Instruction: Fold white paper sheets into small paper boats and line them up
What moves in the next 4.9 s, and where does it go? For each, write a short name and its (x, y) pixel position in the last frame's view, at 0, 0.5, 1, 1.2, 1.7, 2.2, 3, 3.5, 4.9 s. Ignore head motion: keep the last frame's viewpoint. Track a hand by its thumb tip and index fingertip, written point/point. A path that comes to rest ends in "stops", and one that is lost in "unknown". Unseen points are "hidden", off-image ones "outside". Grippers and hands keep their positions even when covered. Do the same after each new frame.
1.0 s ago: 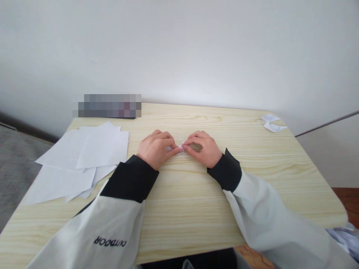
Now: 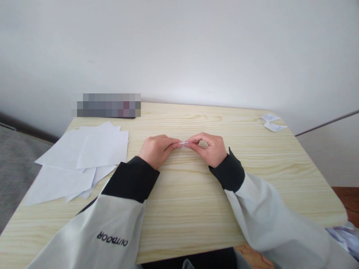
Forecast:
small folded white paper boat: (183, 144) (181, 143) (183, 143) (182, 142) (181, 140) (181, 137) (181, 140) stops
left hand: (181, 143)/(181, 144) (184, 147)/(180, 144) (181, 139)/(183, 142) (180, 137)/(182, 137) (185, 145)/(182, 137) (184, 140)/(180, 136) (185, 140)/(182, 137) (185, 141)/(182, 135) (175, 141)/(177, 138)

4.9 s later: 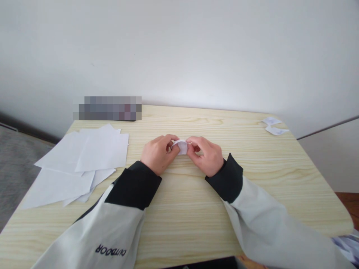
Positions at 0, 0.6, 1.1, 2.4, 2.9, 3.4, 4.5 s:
small folded white paper boat: (182, 146) (182, 139) (183, 145) (183, 144) (183, 137) (184, 136) (181, 142)
left hand: (175, 145)/(178, 141) (179, 139)/(181, 134) (184, 145)/(180, 142) (181, 140)/(183, 137) (174, 130)/(173, 131) (178, 138)/(174, 134) (178, 146)/(175, 144)
right hand: (191, 146)/(184, 144) (196, 144)/(186, 143) (192, 146)/(189, 140) (190, 143)/(190, 143) (200, 139)/(200, 137) (200, 139)/(201, 138) (190, 145)/(186, 147)

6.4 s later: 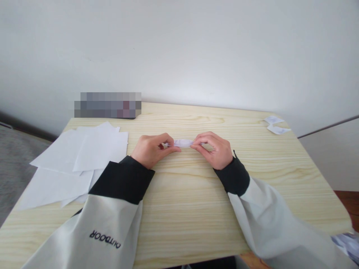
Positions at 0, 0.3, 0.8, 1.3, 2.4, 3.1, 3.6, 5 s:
small folded white paper boat: (183, 143) (184, 144) (184, 144) (184, 146) (184, 149) (183, 146) (183, 145) (182, 151)
left hand: (181, 148)/(171, 148) (179, 149)/(175, 146) (179, 147)/(173, 147) (179, 148)/(178, 143) (177, 149)/(180, 152) (175, 146)/(174, 152) (176, 145)/(179, 148) (173, 151)/(180, 148)
right hand: (193, 145)/(194, 147) (194, 146)/(193, 148) (194, 146)/(198, 143) (192, 148)/(190, 142) (192, 148)/(187, 151) (194, 147)/(188, 146) (192, 147)/(187, 147) (190, 151)/(188, 151)

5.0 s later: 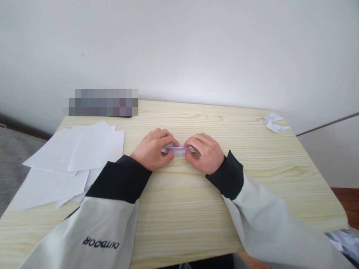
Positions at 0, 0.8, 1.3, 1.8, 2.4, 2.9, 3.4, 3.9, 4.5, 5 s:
left hand: (170, 150)/(178, 147) (170, 141)/(171, 143) (179, 149)/(179, 146) (179, 149)/(178, 144) (163, 143)/(164, 142) (168, 145)/(169, 139) (168, 146)/(168, 146) (167, 145)/(167, 147) (166, 145)/(167, 149) (172, 147)/(170, 144)
right hand: (187, 150)/(185, 150) (191, 152)/(187, 148) (188, 151)/(186, 152) (191, 147)/(188, 149) (197, 145)/(192, 147) (194, 145)/(190, 144) (195, 143)/(191, 143) (193, 147)/(192, 149) (192, 149)/(191, 150) (190, 151)/(190, 151)

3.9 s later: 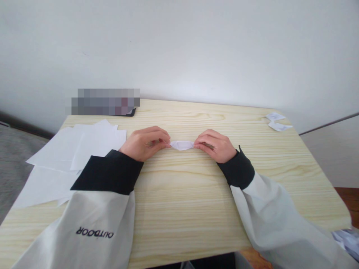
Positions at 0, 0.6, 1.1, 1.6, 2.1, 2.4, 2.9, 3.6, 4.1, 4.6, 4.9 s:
left hand: (169, 143)/(170, 146) (168, 143)/(169, 148) (174, 145)/(172, 143) (176, 149)/(176, 147) (175, 147)/(177, 146) (172, 149)/(172, 151) (176, 148)/(172, 149) (174, 145)/(168, 150) (177, 150)/(175, 146) (170, 149)/(171, 146) (170, 142)/(173, 142)
right hand: (196, 146)/(194, 147) (194, 148)/(193, 149) (193, 149)/(192, 150) (188, 147)/(185, 145) (189, 146)/(186, 145) (187, 146)/(183, 146) (186, 148)/(184, 149) (183, 147)/(183, 150) (182, 149)/(182, 148) (193, 150)/(191, 146) (198, 144)/(195, 143)

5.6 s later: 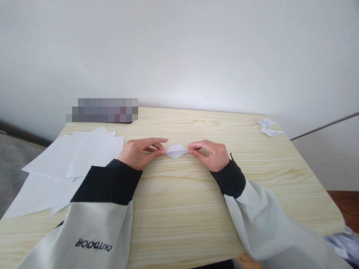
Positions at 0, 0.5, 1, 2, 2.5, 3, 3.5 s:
left hand: (166, 150)/(167, 142) (166, 154)/(163, 151) (167, 150)/(165, 151) (166, 150)/(163, 152) (166, 150)/(164, 151) (167, 151)/(165, 153) (167, 149)/(168, 151)
right hand: (190, 150)/(188, 149) (192, 151)/(191, 146) (192, 151)/(191, 150) (194, 155)/(190, 155) stops

